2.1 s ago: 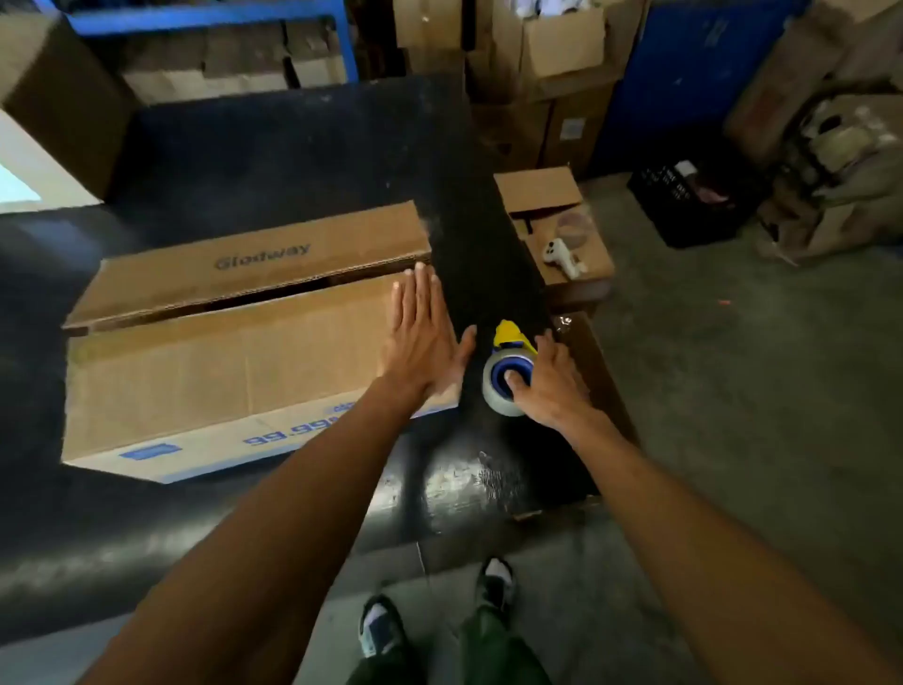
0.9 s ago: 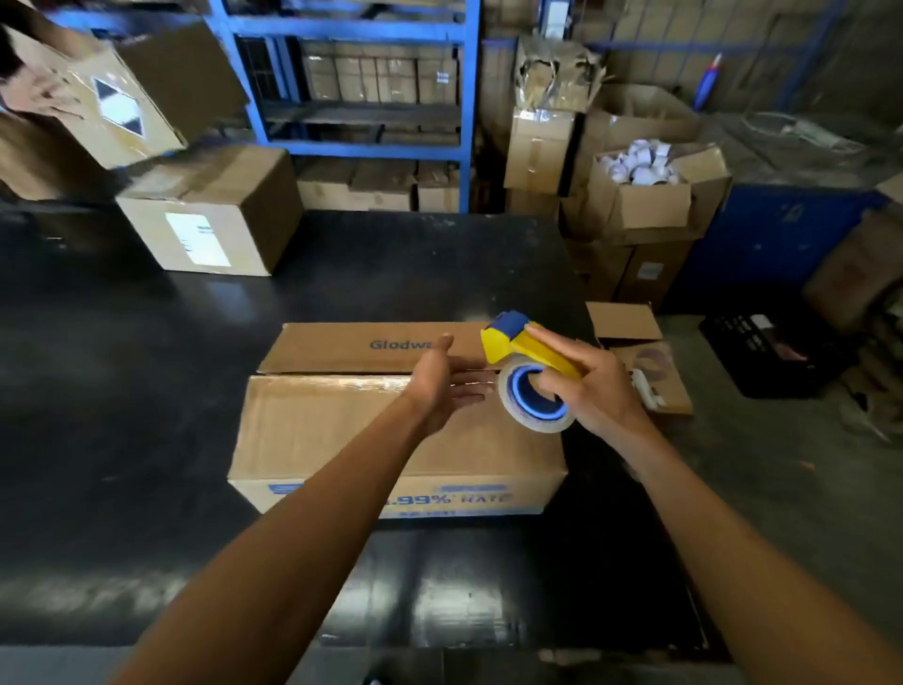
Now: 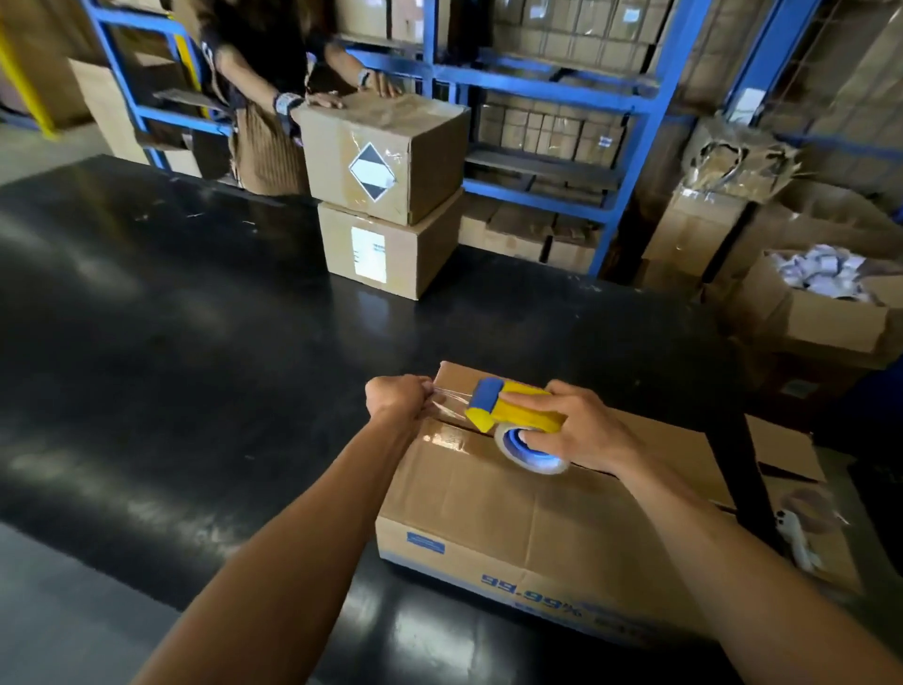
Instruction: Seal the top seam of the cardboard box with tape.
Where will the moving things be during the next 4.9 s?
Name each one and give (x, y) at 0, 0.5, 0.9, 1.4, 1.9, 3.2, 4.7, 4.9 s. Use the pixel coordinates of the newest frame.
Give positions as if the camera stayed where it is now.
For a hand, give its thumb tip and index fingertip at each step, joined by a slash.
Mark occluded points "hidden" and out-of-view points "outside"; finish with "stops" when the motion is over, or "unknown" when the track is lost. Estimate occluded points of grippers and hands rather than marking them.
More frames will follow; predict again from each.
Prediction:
yellow and blue tape dispenser: (519, 421) (497, 424) (496, 427) (495, 427) (510, 434) (625, 469) (751, 512) (753, 515)
left hand: (431, 395)/(436, 392) (402, 414)/(405, 407) (407, 418)/(406, 413) (446, 434)/(436, 400) (449, 447)/(437, 405) (548, 485)/(520, 427) (738, 577)/(662, 476) (738, 580)/(665, 478)
right hand: (523, 432)/(507, 391) (492, 434)/(470, 404) (491, 436)/(472, 403) (490, 434)/(470, 407) (505, 443)/(478, 419) (618, 478)/(588, 453) (746, 519)/(705, 490) (755, 526)/(713, 493)

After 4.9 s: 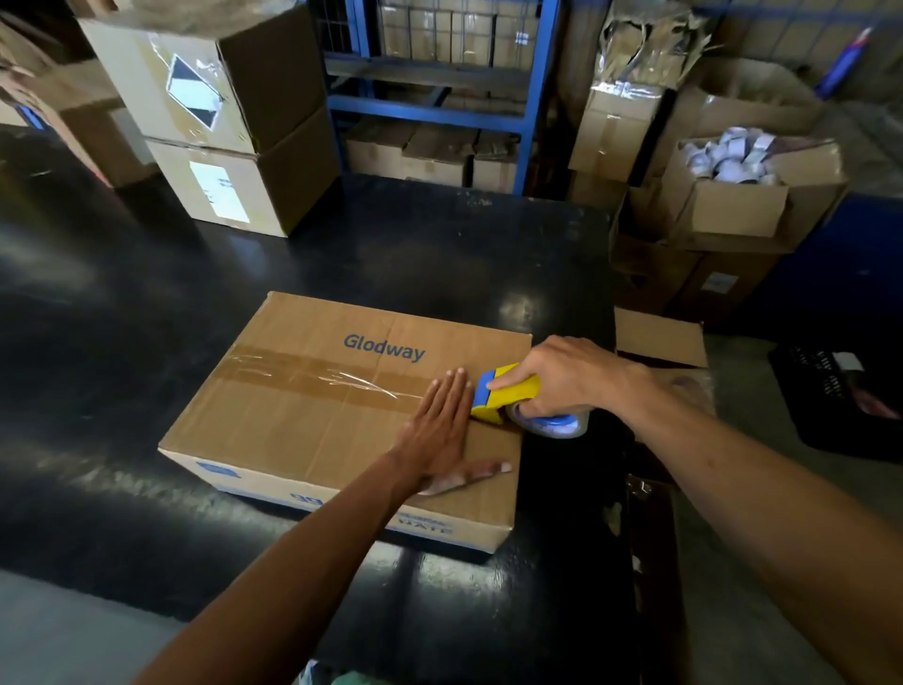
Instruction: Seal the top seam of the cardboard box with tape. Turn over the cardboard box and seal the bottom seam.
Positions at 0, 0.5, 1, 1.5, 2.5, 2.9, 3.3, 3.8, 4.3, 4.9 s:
yellow and blue tape dispenser: (519, 400) (557, 429) (571, 431) (497, 384) (406, 538) (352, 552) (369, 562) (363, 554) (356, 549) (349, 550)
Glodway cardboard box: (356, 412) (355, 412) (358, 414) (406, 399) (388, 432) stops
left hand: (508, 463)/(467, 378) (504, 464)/(467, 377) (529, 409)/(477, 365) (436, 514)/(467, 429) (305, 391)/(381, 449) (325, 484)/(335, 487) (264, 469)/(267, 454) (254, 503)/(245, 477) (264, 506)/(250, 475) (295, 532)/(327, 487)
right hand: (516, 410)/(487, 385) (558, 450)/(532, 422) (566, 452)/(549, 421) (490, 371)/(499, 326) (412, 565)/(406, 485) (358, 579)/(353, 508) (369, 601)/(363, 523) (356, 599)/(346, 547) (349, 592)/(337, 539) (342, 586)/(328, 527)

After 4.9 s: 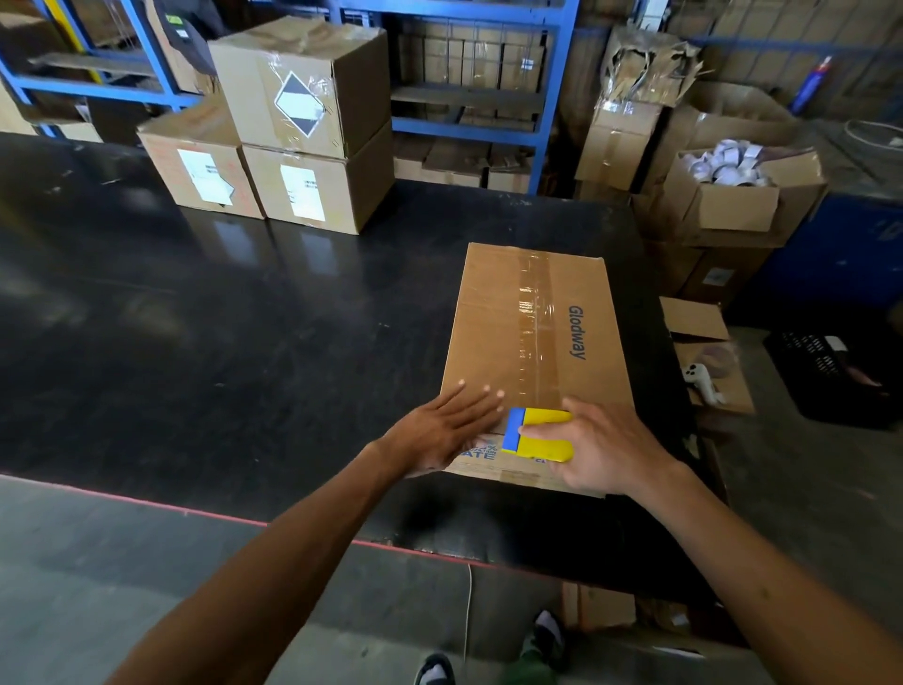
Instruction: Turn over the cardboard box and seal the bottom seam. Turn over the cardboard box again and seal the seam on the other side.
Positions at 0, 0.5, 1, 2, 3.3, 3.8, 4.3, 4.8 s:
yellow and blue tape dispenser: (543, 436) (547, 438) (602, 445) (640, 448) (686, 453) (690, 451) (718, 419) (652, 383)
Glodway cardboard box: (536, 363) (536, 363) (536, 363) (540, 358) (556, 362) (558, 361) (555, 364) (528, 357)
left hand: (473, 442)/(498, 404) (467, 441)/(483, 402) (470, 445)/(490, 404) (535, 444)/(544, 402) (590, 451)/(600, 409) (649, 445)/(636, 418) (634, 428)/(581, 390) (575, 429)/(533, 375)
right hand: (544, 461)/(519, 424) (547, 467)/(523, 427) (603, 469)/(576, 430) (653, 489)/(619, 445) (716, 499)/(682, 458) (704, 487)/(675, 449) (707, 420)/(698, 386) (643, 372)/(643, 342)

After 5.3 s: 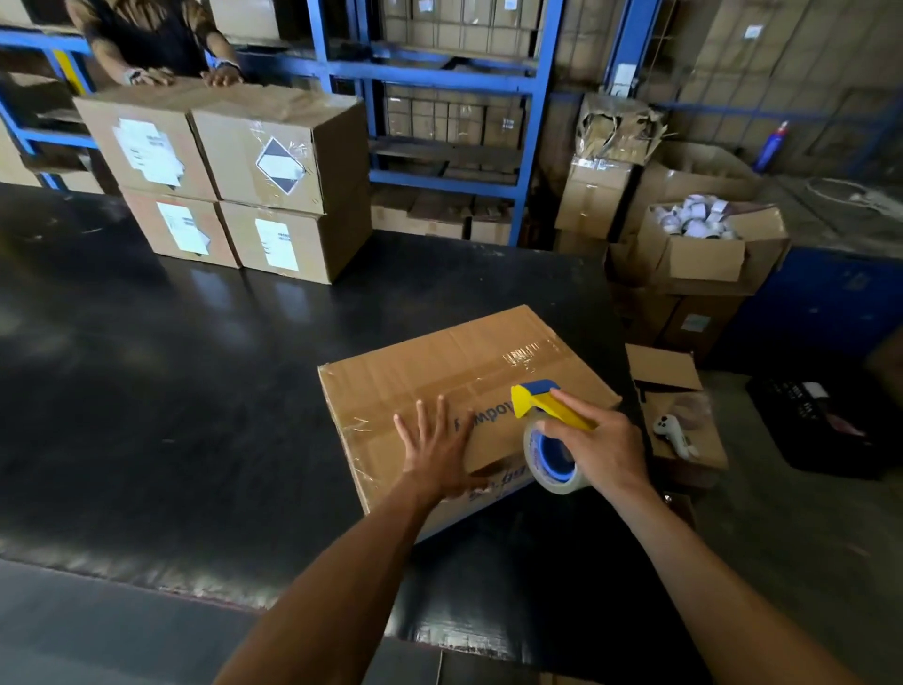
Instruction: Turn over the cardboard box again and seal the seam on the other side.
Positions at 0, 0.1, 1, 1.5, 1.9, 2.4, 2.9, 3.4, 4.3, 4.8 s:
yellow and blue tape dispenser: (552, 432) (552, 431) (590, 431) (601, 423) (593, 420) (578, 420) (566, 433) (577, 444) (522, 491) (518, 506)
Glodway cardboard box: (454, 414) (453, 413) (421, 404) (422, 401) (449, 403) (471, 407) (495, 416) stops
left hand: (496, 486)/(470, 406) (486, 478)/(467, 411) (434, 482)/(475, 421) (538, 490)/(507, 415) (469, 501)/(477, 404) (469, 497)/(498, 441) (490, 509)/(520, 451) (473, 399)/(501, 429) (395, 455)/(399, 446) (397, 470)/(398, 461)
right hand: (537, 421)/(550, 390) (538, 418)/(553, 388) (581, 411)/(600, 388) (602, 398)/(621, 379) (596, 391)/(613, 379) (577, 394)/(592, 381) (562, 407)/(572, 393) (574, 456)/(584, 407) (524, 524)/(505, 472) (529, 545)/(505, 501)

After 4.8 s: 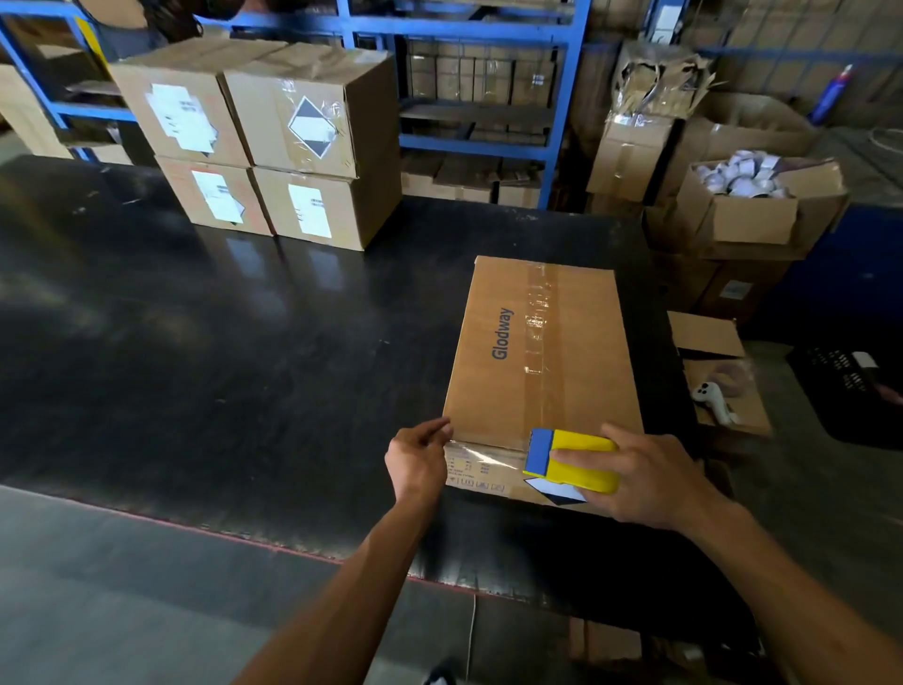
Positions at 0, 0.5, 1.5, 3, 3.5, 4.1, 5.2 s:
yellow and blue tape dispenser: (570, 462) (564, 455) (560, 457) (614, 461) (666, 469) (669, 467) (699, 473)
Glodway cardboard box: (540, 379) (540, 379) (540, 379) (551, 374) (552, 377) (552, 376) (566, 376)
left hand: (445, 428)/(446, 419) (445, 427)/(443, 419) (496, 451)/(507, 413) (554, 462)/(564, 415) (554, 467)/(565, 417) (595, 465)/(605, 423) (660, 481)/(665, 429)
right hand: (582, 499)/(557, 457) (578, 498)/(552, 459) (577, 513)/(551, 467) (615, 484)/(585, 444) (682, 508)/(646, 466) (687, 509)/(653, 464) (703, 507)/(684, 468)

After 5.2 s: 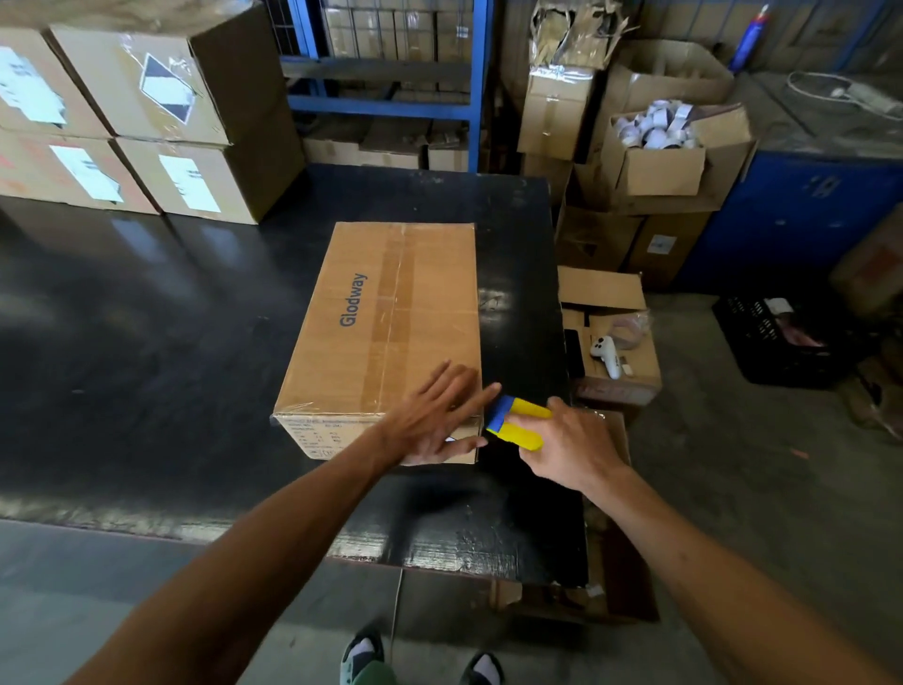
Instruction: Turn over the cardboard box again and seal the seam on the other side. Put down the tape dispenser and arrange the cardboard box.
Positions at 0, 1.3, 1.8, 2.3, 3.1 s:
yellow and blue tape dispenser: (519, 424) (528, 466) stops
Glodway cardboard box: (388, 339) (385, 340) (393, 332) (354, 331) (356, 316)
left hand: (482, 435)/(493, 384) (470, 404)/(400, 363) (415, 420)/(360, 355) (321, 391)/(297, 325) (318, 361)/(308, 295)
right hand: (522, 457)/(510, 420) (452, 333)/(461, 308) (416, 355)/(443, 320) (341, 341)/(386, 318) (369, 332)/(412, 307)

